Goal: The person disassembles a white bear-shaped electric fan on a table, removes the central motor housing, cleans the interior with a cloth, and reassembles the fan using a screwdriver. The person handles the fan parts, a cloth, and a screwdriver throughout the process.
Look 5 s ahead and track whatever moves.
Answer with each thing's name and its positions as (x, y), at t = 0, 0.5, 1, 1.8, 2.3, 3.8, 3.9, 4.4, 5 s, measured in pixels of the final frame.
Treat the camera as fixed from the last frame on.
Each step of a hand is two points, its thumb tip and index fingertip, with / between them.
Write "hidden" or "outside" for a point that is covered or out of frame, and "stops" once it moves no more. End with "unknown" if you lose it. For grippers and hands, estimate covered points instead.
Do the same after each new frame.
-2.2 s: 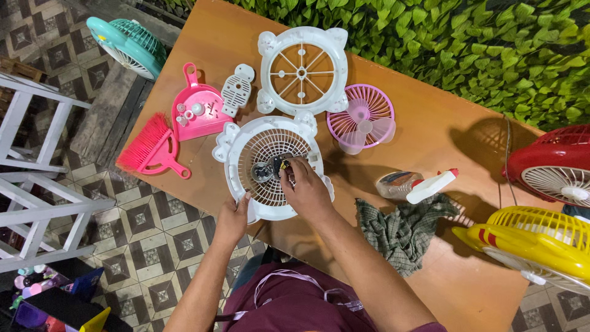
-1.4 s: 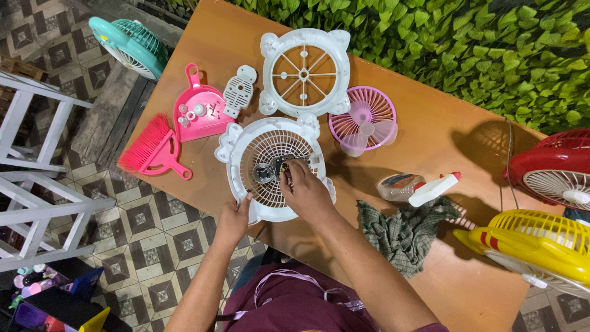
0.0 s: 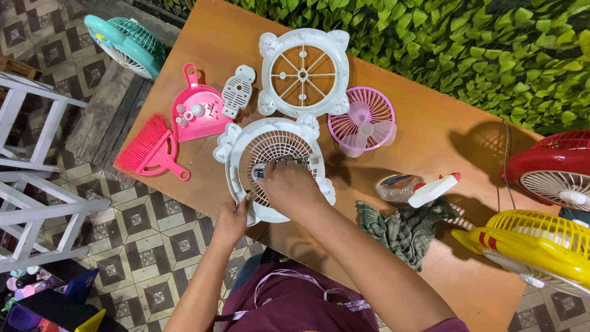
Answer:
yellow and black screwdriver: hidden hidden hidden hidden hidden (280, 153) (290, 145) (278, 153) hidden
right hand: (274, 184)/(276, 174) (275, 185)/(271, 175) (275, 182)/(269, 170) (271, 179)/(279, 177) (269, 178)/(282, 176) (273, 149)/(288, 162) (281, 139)/(294, 149) (270, 151)/(285, 161) (266, 153)/(279, 149)

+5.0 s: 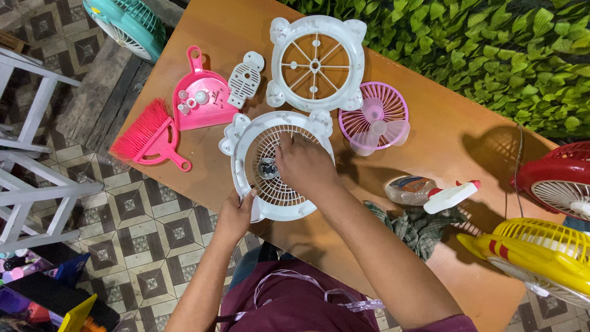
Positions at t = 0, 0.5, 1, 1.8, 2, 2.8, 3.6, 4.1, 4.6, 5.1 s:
yellow and black screwdriver: hidden hidden (308, 125) (305, 136) (305, 136) hidden hidden (294, 133) hidden hidden
right hand: (277, 150)/(290, 147) (265, 152)/(279, 149) (297, 122)/(309, 115) (298, 139)/(306, 132) (295, 139)/(305, 132) (294, 152)/(301, 141) (288, 160)/(283, 141) (288, 131)/(296, 126) (293, 160)/(298, 154) (292, 161)/(297, 155)

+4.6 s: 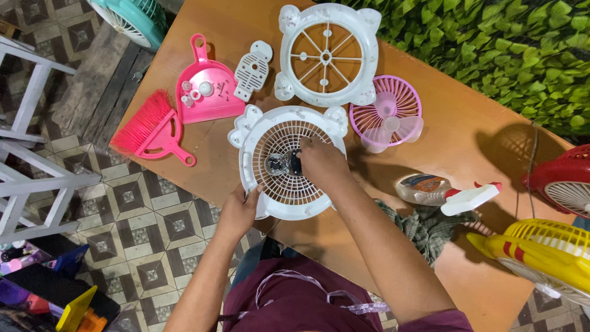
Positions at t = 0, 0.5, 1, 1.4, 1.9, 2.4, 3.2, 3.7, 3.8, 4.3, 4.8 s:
yellow and black screwdriver: hidden hidden hidden hidden (310, 150) (311, 195) (392, 241) (370, 251) (371, 251) (379, 250) (388, 250)
left hand: (260, 186)/(257, 183) (260, 186)/(257, 184) (259, 186)/(258, 184) (259, 185)/(258, 183) (260, 184)/(257, 183) (283, 206)/(278, 186) (213, 124)/(212, 124) (218, 105)/(211, 103) (219, 103)/(212, 101) (210, 113)/(205, 106) (236, 177)/(254, 181)
right hand: (301, 157)/(307, 151) (300, 158)/(305, 152) (303, 160)/(303, 152) (301, 156)/(303, 154) (302, 148)/(305, 145) (292, 188)/(291, 189) (379, 235)/(390, 224) (360, 244)/(373, 232) (361, 244)/(374, 232) (365, 243)/(378, 231) (366, 246)/(384, 231)

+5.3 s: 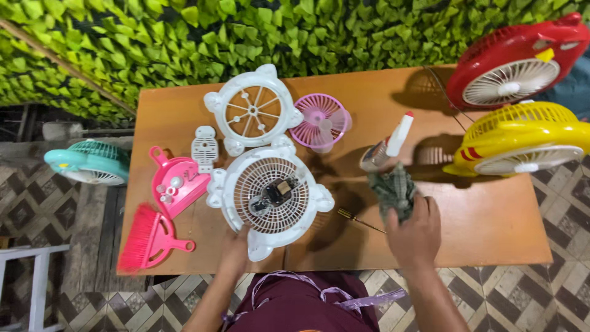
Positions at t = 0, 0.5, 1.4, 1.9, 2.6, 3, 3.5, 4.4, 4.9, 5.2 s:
gray-green checked cloth: (394, 191) (306, 196) (289, 146) (268, 149) (220, 194) (234, 205) (266, 227) (283, 159) (287, 156) (282, 148)
left hand: (247, 222)/(249, 220) (244, 221)/(249, 222) (244, 220)/(248, 234) (244, 224)/(248, 225) (240, 232)/(231, 214) (218, 225)/(234, 209) (230, 227)/(228, 210) (236, 219)/(231, 209) (237, 217)/(235, 213) (240, 219)/(235, 211)
right hand: (390, 209)/(410, 196) (316, 222)/(320, 201) (287, 165)/(288, 158) (252, 172)/(258, 152) (232, 214)/(226, 203) (242, 230)/(240, 220) (270, 263)/(272, 255) (282, 180)/(284, 166) (278, 169)/(283, 162) (276, 163)/(279, 154)

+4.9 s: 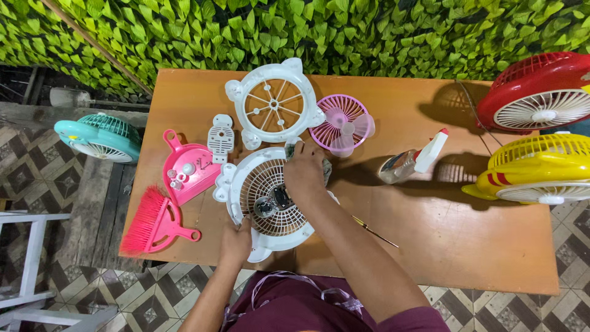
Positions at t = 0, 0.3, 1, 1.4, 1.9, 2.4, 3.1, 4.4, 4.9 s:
white bear-shaped fan housing with grille and motor: (275, 198) (278, 202) (277, 203) (280, 204) (281, 206) (285, 206) (281, 202) (269, 216) (269, 219)
gray-green checked cloth: (306, 158) (302, 150) (288, 160) (272, 166) (236, 184) (229, 181) (232, 231) (299, 248) (319, 223)
left hand: (248, 215)/(247, 210) (252, 217)/(247, 208) (250, 221)/(246, 213) (251, 221)/(243, 209) (251, 223)/(245, 214) (237, 227)/(238, 216) (226, 230)/(215, 214) (306, 251)/(287, 231) (315, 234)/(311, 208)
right hand: (296, 171)/(301, 164) (295, 164)/(299, 156) (281, 179)/(281, 174) (263, 185)/(262, 169) (247, 205)/(241, 195) (240, 192)/(235, 182) (301, 215)/(294, 202) (319, 214)/(318, 225) (327, 233)/(315, 223)

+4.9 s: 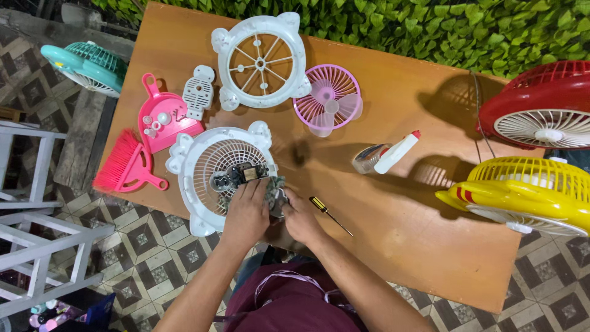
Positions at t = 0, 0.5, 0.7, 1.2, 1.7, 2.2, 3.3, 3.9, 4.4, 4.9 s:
white bear-shaped fan housing with grille and motor: (228, 178) (234, 177) (232, 178) (231, 175) (229, 176) (227, 175) (226, 174) (231, 176) (233, 176) (243, 163)
gray-green checked cloth: (271, 193) (223, 165) (249, 149) (265, 142) (221, 126) (202, 138) (206, 230) (261, 225) (313, 205) (353, 199)
left hand: (265, 203)/(266, 177) (229, 163)/(206, 149) (256, 163)/(234, 138) (257, 159)/(269, 135) (216, 153)/(220, 123) (200, 159)/(202, 140) (204, 245)/(191, 228) (261, 237)/(246, 214) (232, 219)/(221, 199) (199, 191)/(202, 182)
right hand: (284, 203)/(275, 191) (281, 203)/(275, 193) (281, 203)/(273, 195) (280, 203)/(276, 190) (268, 187)/(275, 172) (267, 188)/(268, 171) (269, 187)/(267, 172) (284, 194)/(296, 184) (323, 204)/(321, 197) (360, 214)/(372, 208)

